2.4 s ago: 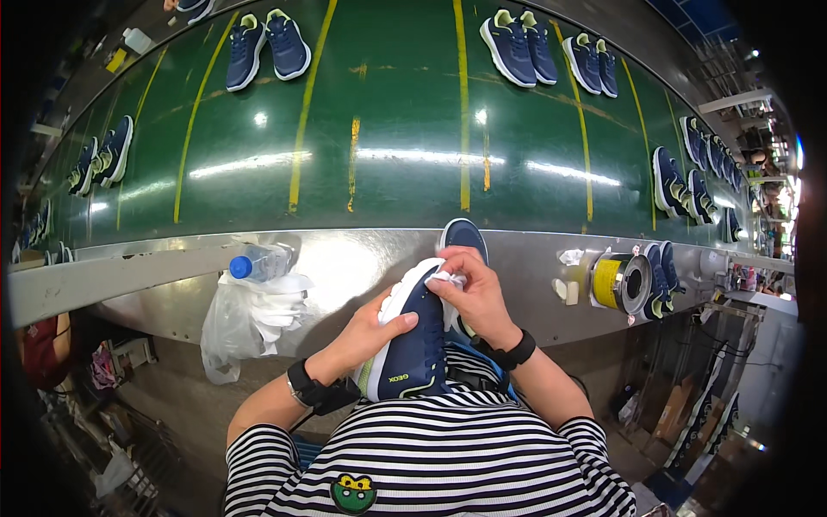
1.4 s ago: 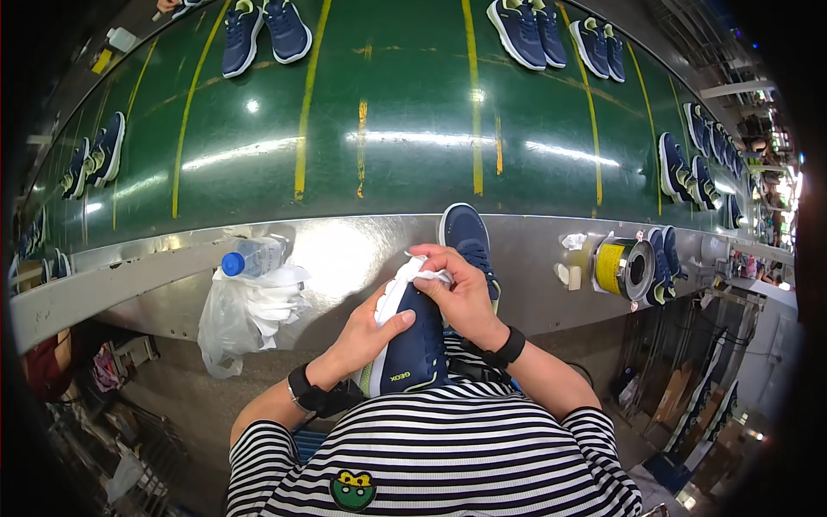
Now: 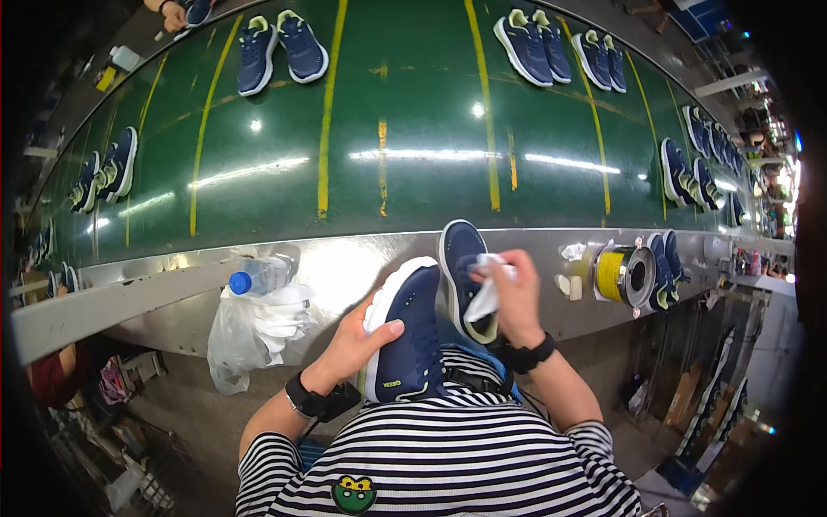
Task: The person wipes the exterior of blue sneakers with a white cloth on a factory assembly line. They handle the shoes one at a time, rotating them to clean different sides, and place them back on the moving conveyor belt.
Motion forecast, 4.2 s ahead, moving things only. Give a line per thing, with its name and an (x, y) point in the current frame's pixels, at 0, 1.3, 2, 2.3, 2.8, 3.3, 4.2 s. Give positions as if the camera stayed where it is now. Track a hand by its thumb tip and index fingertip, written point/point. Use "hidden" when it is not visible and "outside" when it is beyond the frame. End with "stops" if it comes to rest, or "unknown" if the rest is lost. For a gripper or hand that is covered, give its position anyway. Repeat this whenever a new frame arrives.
navy sneaker with white sole: (403, 331) (407, 279) (408, 275) (407, 264) (405, 269) (397, 272) (388, 281)
navy sneaker with white sole: (464, 277) (459, 271) (463, 264) (465, 257) (471, 261) (471, 264) (443, 267)
white cloth: (485, 290) (540, 272) stops
left hand: (402, 327)/(399, 295) (389, 252)/(399, 251) (387, 262)/(395, 264) (378, 250)/(390, 256) (372, 291)/(385, 286) (375, 294)/(387, 289) (373, 279)/(366, 258)
right hand: (493, 263)/(497, 260) (467, 303)/(484, 266) (491, 261)/(475, 257) (497, 258)/(477, 253) (497, 283)/(478, 271) (492, 285)/(476, 274) (457, 287)/(473, 252)

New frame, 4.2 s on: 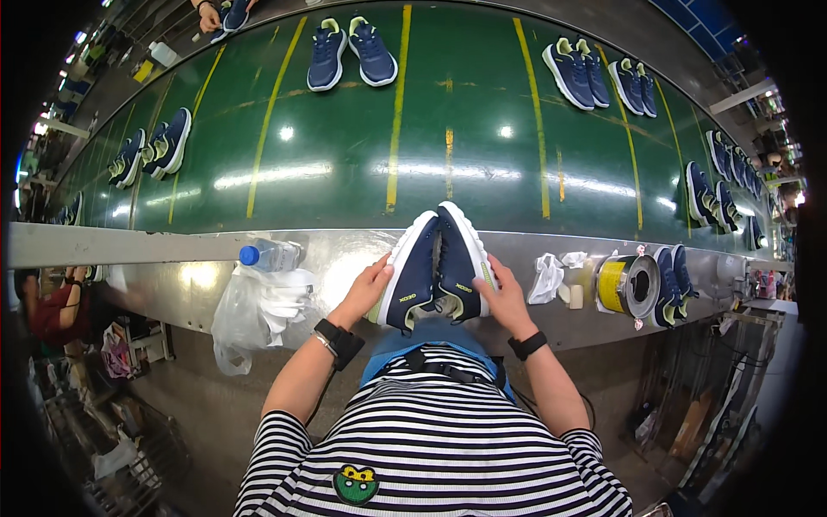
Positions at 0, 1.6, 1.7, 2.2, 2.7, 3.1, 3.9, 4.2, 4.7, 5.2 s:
navy sneaker with white sole: (407, 271) (426, 217) (462, 169) (506, 153) stops
navy sneaker with white sole: (460, 264) (500, 233) (521, 180) (540, 145) stops
navy sneaker with white sole: (155, 146) (155, 146) (155, 146) (155, 146) (155, 146) (155, 146) (156, 178) (147, 271) (270, 332) (380, 276)
navy sneaker with white sole: (173, 142) (173, 142) (173, 142) (173, 142) (173, 142) (173, 142) (181, 165) (167, 282) (325, 369) (422, 278)
left hand: (393, 272)/(388, 253) (397, 202)/(417, 210) (431, 164)/(452, 172) (444, 237)/(438, 220) (199, 274)/(202, 258) (195, 185)/(188, 164) (198, 177)/(190, 168) (156, 299)/(155, 277) (273, 381)/(267, 348) (370, 320)/(358, 295)
right hand: (472, 285)/(489, 253) (532, 230)/(507, 228) (546, 192)/(529, 187) (528, 163)/(542, 155) (259, 205)/(258, 184) (131, 234)/(137, 194) (142, 261)/(135, 219) (129, 262)/(115, 202) (355, 337)/(360, 315) (404, 309)/(423, 277)

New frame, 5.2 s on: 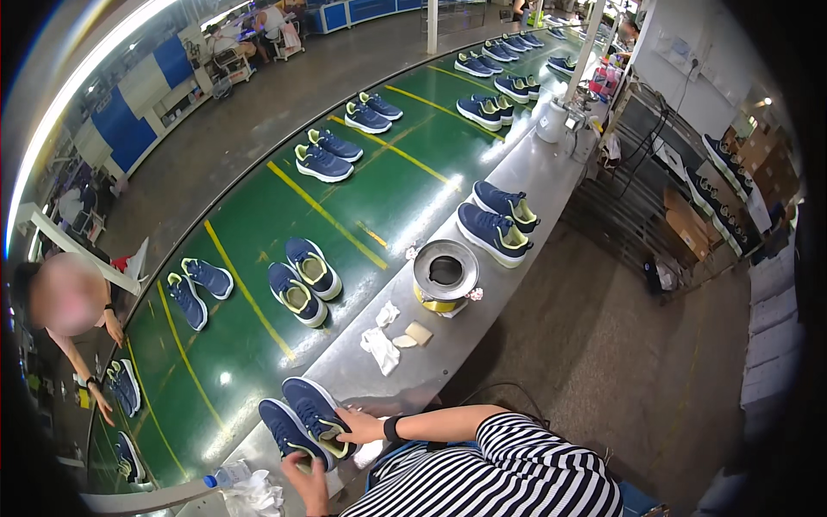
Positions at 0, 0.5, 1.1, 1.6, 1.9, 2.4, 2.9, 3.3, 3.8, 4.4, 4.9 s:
navy sneaker with white sole: (292, 434) (297, 428) (301, 425) (293, 428) (283, 428) (295, 432) (296, 440) (278, 432) (270, 428) (276, 443) (261, 445)
navy sneaker with white sole: (319, 415) (322, 407) (329, 392) (322, 393) (313, 394) (306, 409) (317, 404) (310, 392) (305, 394) (300, 399) (294, 396)
left hand: (321, 464)/(301, 455) (312, 460)/(311, 450) (318, 455)/(314, 441) (306, 452)/(287, 435) (298, 456)/(268, 438) (296, 446)/(276, 439) (275, 448)/(296, 443) (259, 439)/(276, 432) (251, 436)/(265, 429) (263, 455)/(265, 451) (316, 428)/(309, 432)
right hand: (338, 440)/(336, 410) (347, 421)/(332, 395) (358, 397)/(348, 390) (349, 395)/(338, 373) (349, 406)/(331, 374) (332, 413)/(323, 378) (335, 394)/(331, 388) (325, 370)/(325, 376) (316, 373)/(318, 376) (312, 373)/(312, 380) (325, 384)/(326, 381)

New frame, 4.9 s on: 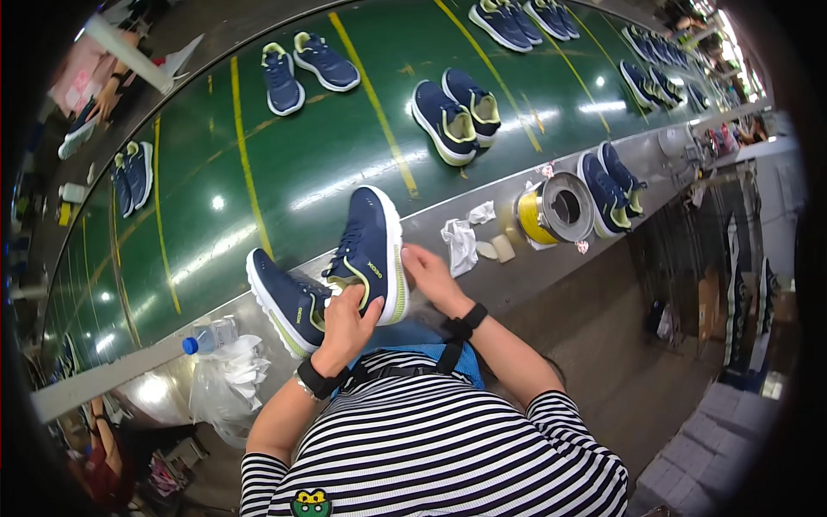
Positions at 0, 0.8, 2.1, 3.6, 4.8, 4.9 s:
navy sneaker with white sole: (372, 252) (361, 256) (356, 253) (355, 254) (351, 261) (350, 260)
small pale rubber eraser: (486, 249) hidden (399, 280) (396, 281) (412, 254) (407, 263)
left hand: (380, 302)/(365, 303) (376, 291)/(365, 309) (374, 280)/(369, 298) (367, 283)/(365, 302) (364, 291)/(365, 310) (364, 290)/(364, 310)
right hand: (409, 251)/(404, 247) (470, 258)/(471, 256) (389, 281)/(393, 287) (383, 283)/(388, 289) (407, 260)/(408, 270) (400, 270)/(402, 278)

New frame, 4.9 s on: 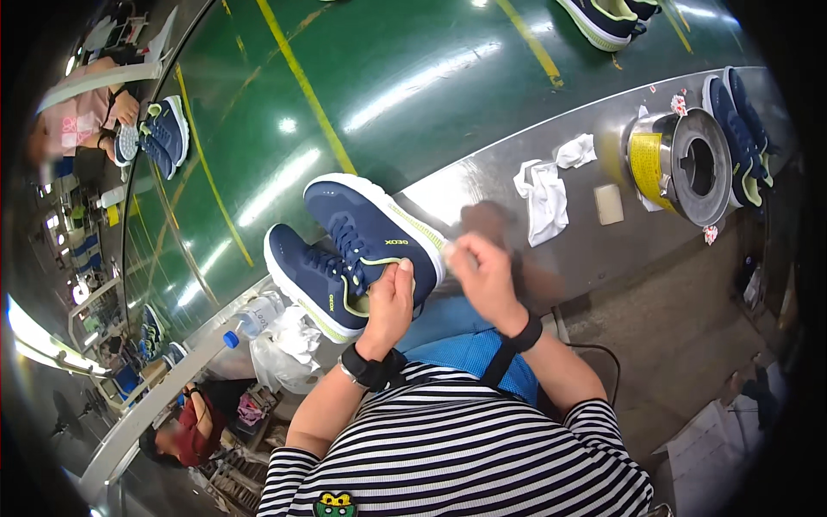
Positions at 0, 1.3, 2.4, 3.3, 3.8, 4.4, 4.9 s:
navy sneaker with white sole: (311, 280) (311, 280) (311, 280) (320, 274) (303, 268) (322, 261) (325, 265)
navy sneaker with white sole: (377, 235) (371, 247) (386, 253) (348, 274) (326, 290) (316, 299) (302, 345)
small pale rubber eraser: (450, 251) hidden (579, 268) (495, 364) (399, 444) stops
left hand: (405, 263)/(409, 284) (397, 270)/(405, 287) (356, 321)/(331, 310) (300, 278)/(326, 255) (297, 290)/(315, 261) (321, 287)/(325, 259) (325, 292)/(325, 262)
right hand: (449, 242)/(453, 249) (453, 209)/(455, 220) (578, 224)/(591, 199) (403, 234)/(404, 240) (406, 257)/(402, 232) (430, 265)/(420, 224) (461, 268)/(459, 239)

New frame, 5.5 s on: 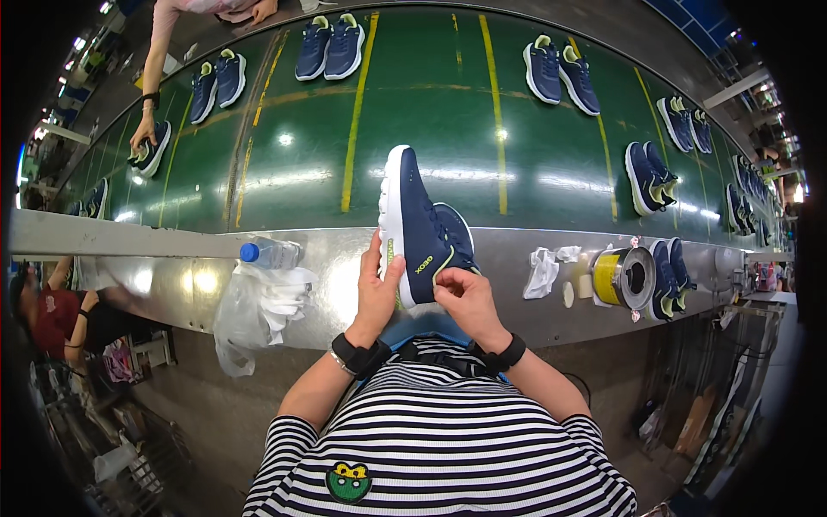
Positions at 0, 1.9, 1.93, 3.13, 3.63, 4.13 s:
navy sneaker with white sole: (412, 227) (420, 355) (418, 356) (413, 365) stops
small pale rubber eraser: (567, 295) (446, 355) (441, 359) hidden (400, 355) (401, 369)
left hand: (397, 260)/(380, 234) (439, 324)/(436, 335) (437, 325)/(434, 335) (440, 335)/(439, 348) stops
right hand: (434, 284)/(433, 284) (450, 359)/(454, 352) (447, 361)/(452, 354) (439, 375)/(448, 367) (424, 355)/(428, 349) (418, 375)/(431, 368)

